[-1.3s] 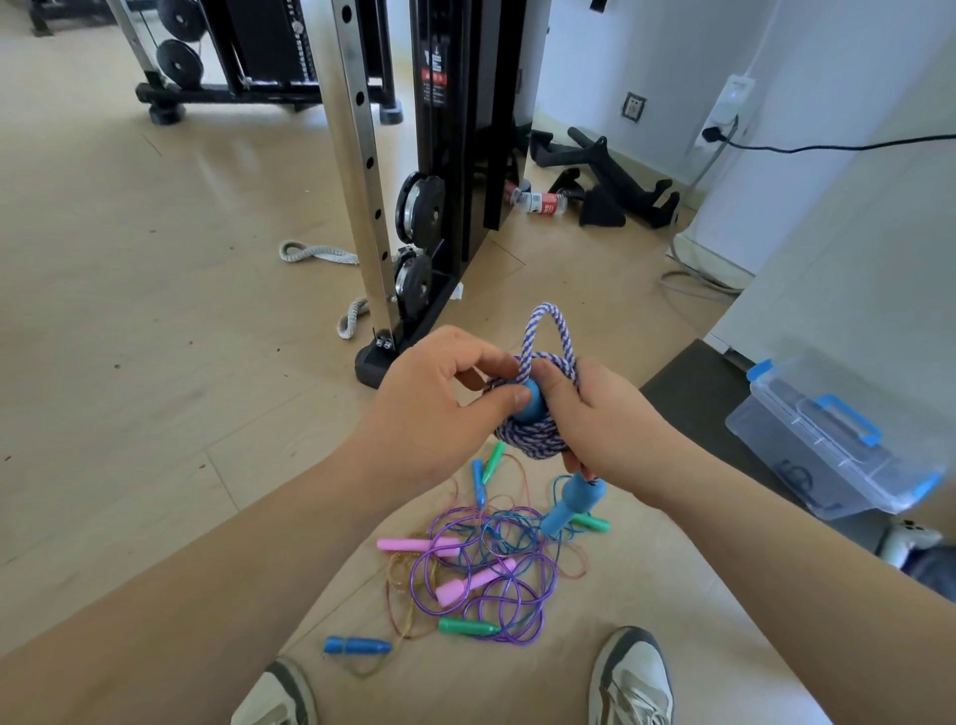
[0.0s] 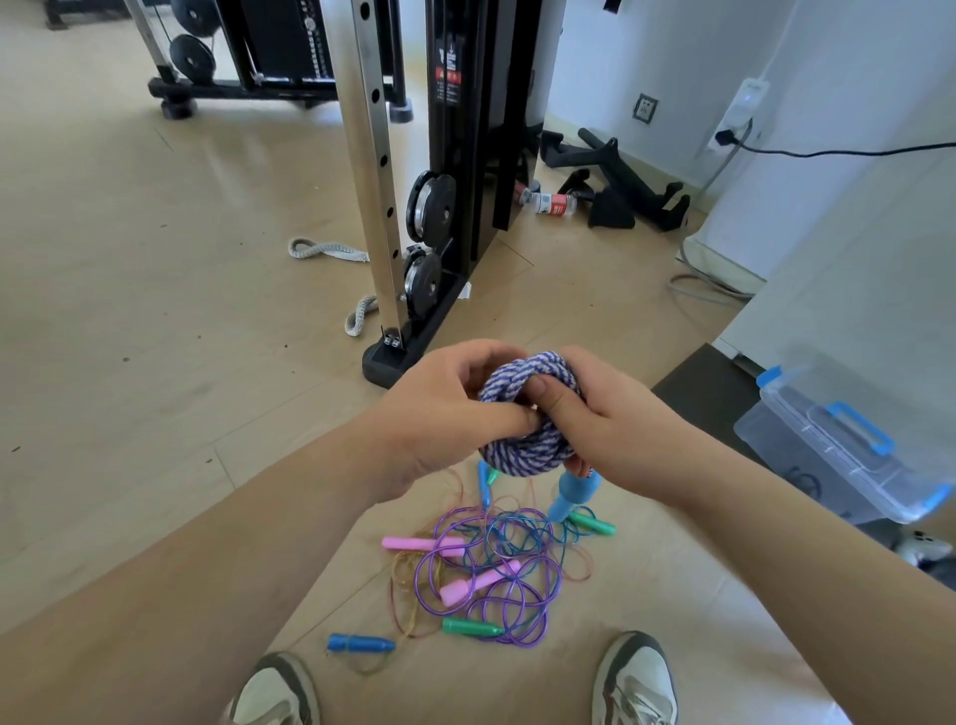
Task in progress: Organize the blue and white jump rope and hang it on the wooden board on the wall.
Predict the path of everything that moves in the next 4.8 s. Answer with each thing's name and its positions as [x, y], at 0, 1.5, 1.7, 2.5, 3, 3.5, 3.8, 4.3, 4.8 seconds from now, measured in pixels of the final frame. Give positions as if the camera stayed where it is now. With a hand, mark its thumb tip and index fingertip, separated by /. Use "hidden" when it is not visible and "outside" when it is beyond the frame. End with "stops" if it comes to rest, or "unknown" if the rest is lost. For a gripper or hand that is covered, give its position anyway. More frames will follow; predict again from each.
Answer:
blue and white jump rope with blue handles: [530, 416] [504, 404] [507, 401] [541, 417] [541, 415] [530, 391] [545, 399] [562, 420] [525, 411]
left hand: [524, 421]/[539, 372] [467, 370]/[477, 374] [473, 368]/[482, 366] [527, 391]/[552, 387] [520, 381]/[536, 382] [504, 359]/[528, 351] [529, 381]/[551, 353] [559, 437]/[576, 394] [520, 405]/[533, 387]
right hand: [528, 372]/[530, 388] [567, 446]/[562, 445] [592, 459]/[559, 415] [642, 324]/[644, 323] [528, 403]/[570, 354] [550, 388]/[561, 346] [553, 408]/[543, 371] [580, 421]/[582, 405] [565, 469]/[523, 416]

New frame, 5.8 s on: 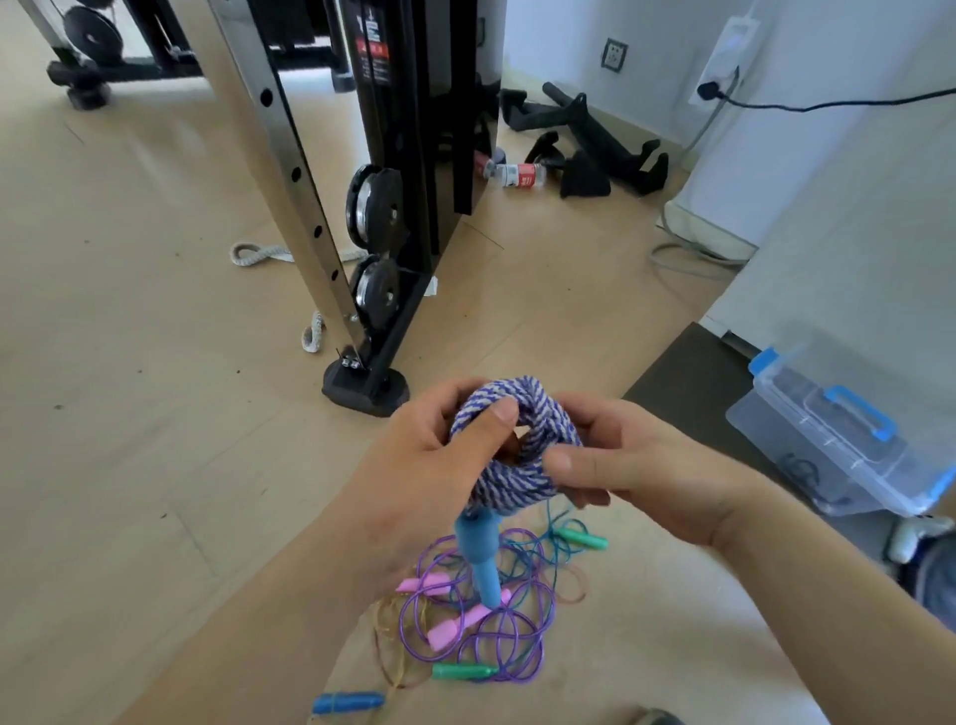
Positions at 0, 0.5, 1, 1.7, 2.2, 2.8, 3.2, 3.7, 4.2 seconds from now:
blue and white jump rope with blue handles: [514, 445] [840, 46] hidden hidden hidden outside outside outside outside
left hand: [507, 406]/[521, 400] [698, 131]/[763, 55] unknown
right hand: [540, 472]/[504, 427] outside/[805, 38] unknown

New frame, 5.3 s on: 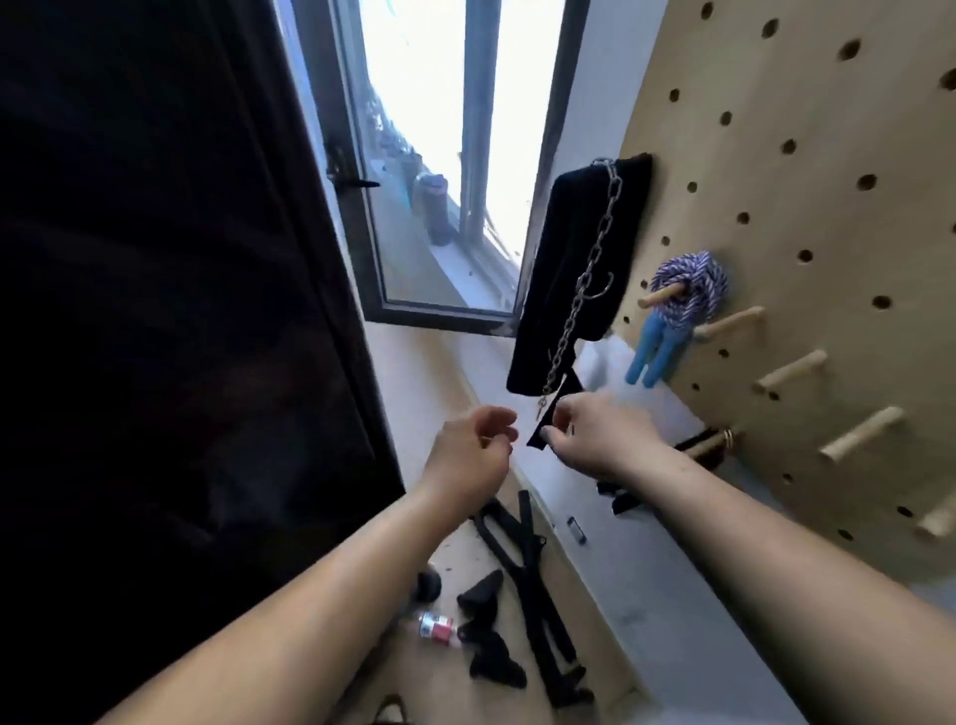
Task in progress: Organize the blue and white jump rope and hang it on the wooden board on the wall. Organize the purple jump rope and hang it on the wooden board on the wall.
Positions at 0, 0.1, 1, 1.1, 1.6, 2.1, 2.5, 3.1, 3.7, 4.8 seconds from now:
left hand: [499, 440]/[518, 421] [451, 520]/[470, 505] unknown
right hand: [543, 425]/[560, 435] [492, 510]/[511, 517] outside unknown

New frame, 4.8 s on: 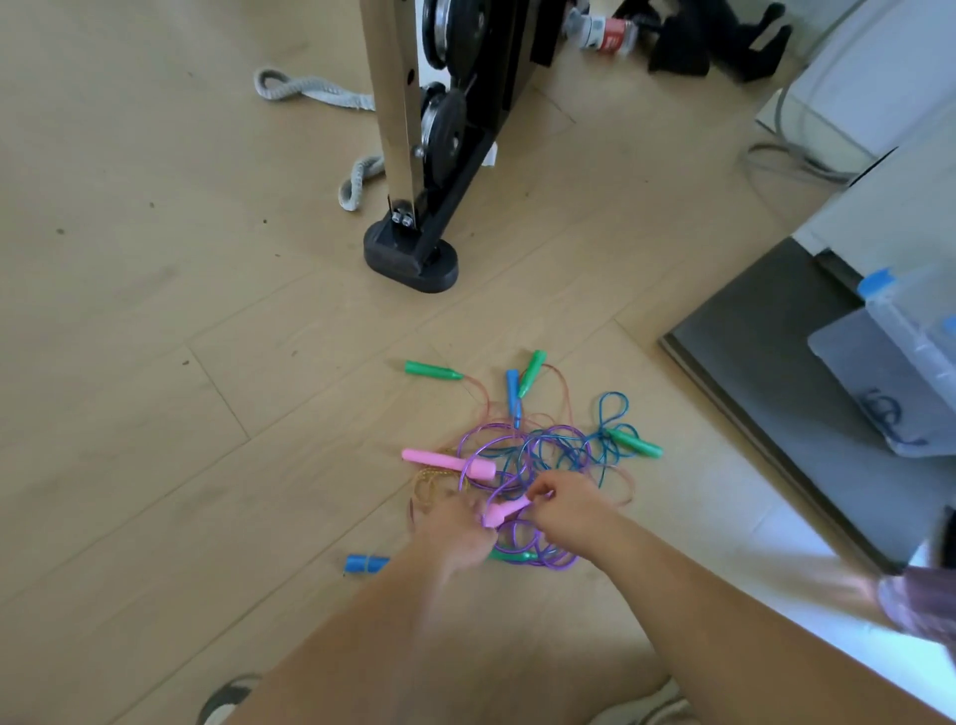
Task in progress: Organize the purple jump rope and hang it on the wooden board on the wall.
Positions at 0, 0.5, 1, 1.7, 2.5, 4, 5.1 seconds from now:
purple jump rope with pink handles: [508, 496] [519, 499] [549, 504] [659, 428] [646, 379] [622, 419] [611, 444]
left hand: [495, 527]/[488, 531] [509, 508]/[513, 514] [543, 360]/[583, 351] [607, 213]/[613, 166] [536, 121]/[572, 127] [605, 433]/[636, 440] [610, 301]/[624, 341]
right hand: [543, 509]/[528, 510] [532, 510]/[519, 503] [516, 444]/[547, 392] [836, 201]/[754, 287] [709, 289]/[614, 361] [728, 197]/[662, 283] [730, 152]/[652, 258]

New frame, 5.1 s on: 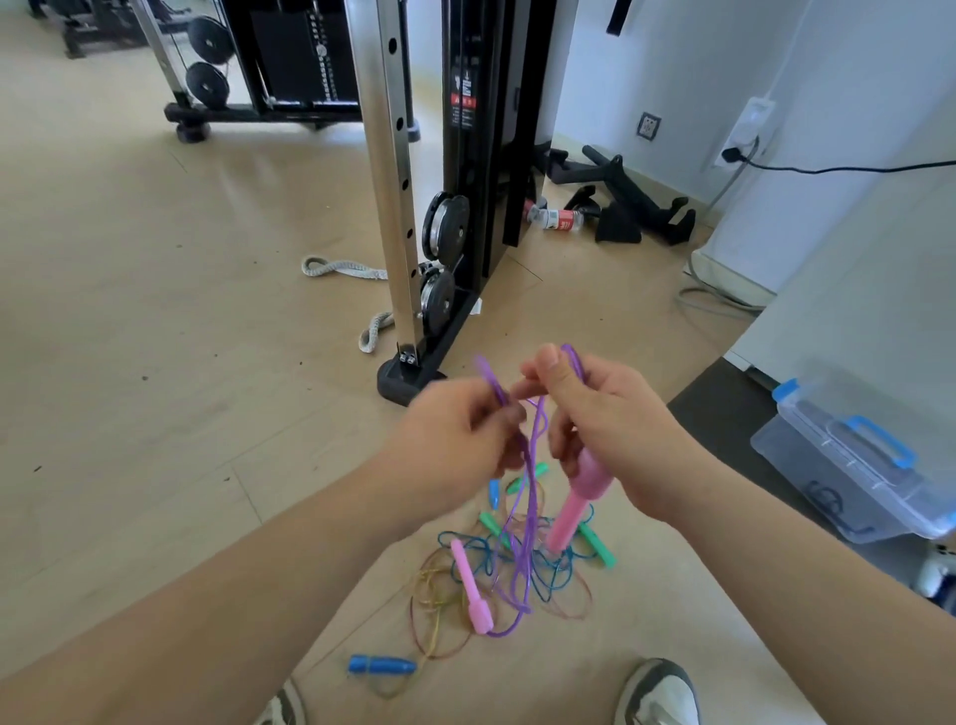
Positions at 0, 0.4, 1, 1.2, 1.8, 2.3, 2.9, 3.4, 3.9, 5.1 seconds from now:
purple jump rope with pink handles: [532, 501] [540, 482] [513, 473] [508, 475] [566, 439] [550, 444] [537, 506] [570, 465] [548, 476] [548, 456]
teal jump rope with green handles: [526, 556] [526, 556] [503, 537] [497, 519] [497, 544] [519, 522] [499, 595] [533, 558] [524, 560] [569, 503]
left hand: [507, 411]/[518, 431] [485, 396]/[496, 391] [490, 355]/[499, 374] [474, 315]/[495, 343] [548, 428]/[570, 429] [534, 337]/[546, 351] [481, 404]/[488, 420] [568, 465]/[539, 464] [530, 340]/[541, 345] [516, 346]/[538, 368]
right hand: [533, 348]/[519, 389] [545, 401]/[547, 442] [523, 443]/[516, 441] [535, 424]/[522, 439] [583, 341]/[579, 365] [565, 438]/[557, 437] [547, 440]/[552, 461] [580, 363]/[574, 389] [546, 446]/[549, 440] [593, 444]/[560, 429]

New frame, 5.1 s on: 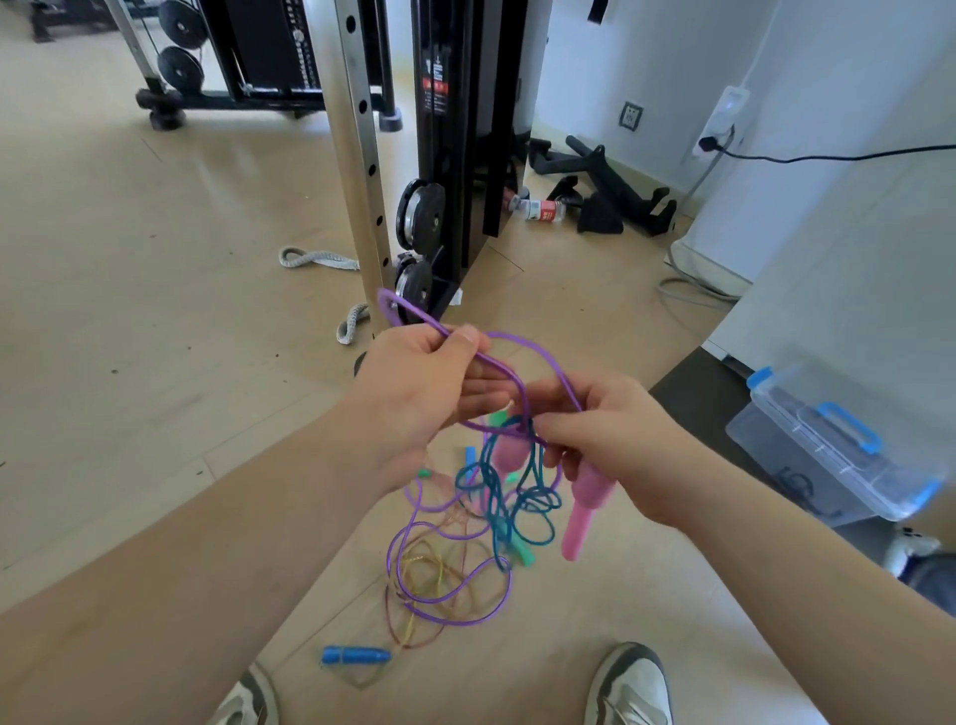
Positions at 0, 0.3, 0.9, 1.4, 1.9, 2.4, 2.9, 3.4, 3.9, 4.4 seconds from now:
purple jump rope with pink handles: [505, 441] [473, 469] [493, 526] [491, 522] [483, 523] [502, 475] [439, 493] [518, 460] [443, 482] [521, 452]
teal jump rope with green handles: [515, 486] [491, 493] [504, 516] stops
left hand: [472, 330]/[494, 352] [496, 343]/[476, 384] [438, 471]/[417, 477] [514, 457]/[520, 412] [508, 383]/[503, 394] [488, 433]/[479, 467] [486, 328]/[480, 368] [517, 452]/[510, 479] [480, 356]/[473, 364] [505, 441]/[512, 481]
right hand: [551, 429]/[518, 414] [513, 441]/[511, 441] [556, 403]/[529, 374] [536, 409]/[501, 369] [534, 380]/[516, 413] [583, 331]/[561, 358] [528, 365]/[502, 396] [536, 354]/[506, 376] [527, 380]/[502, 415] [538, 360]/[509, 365]

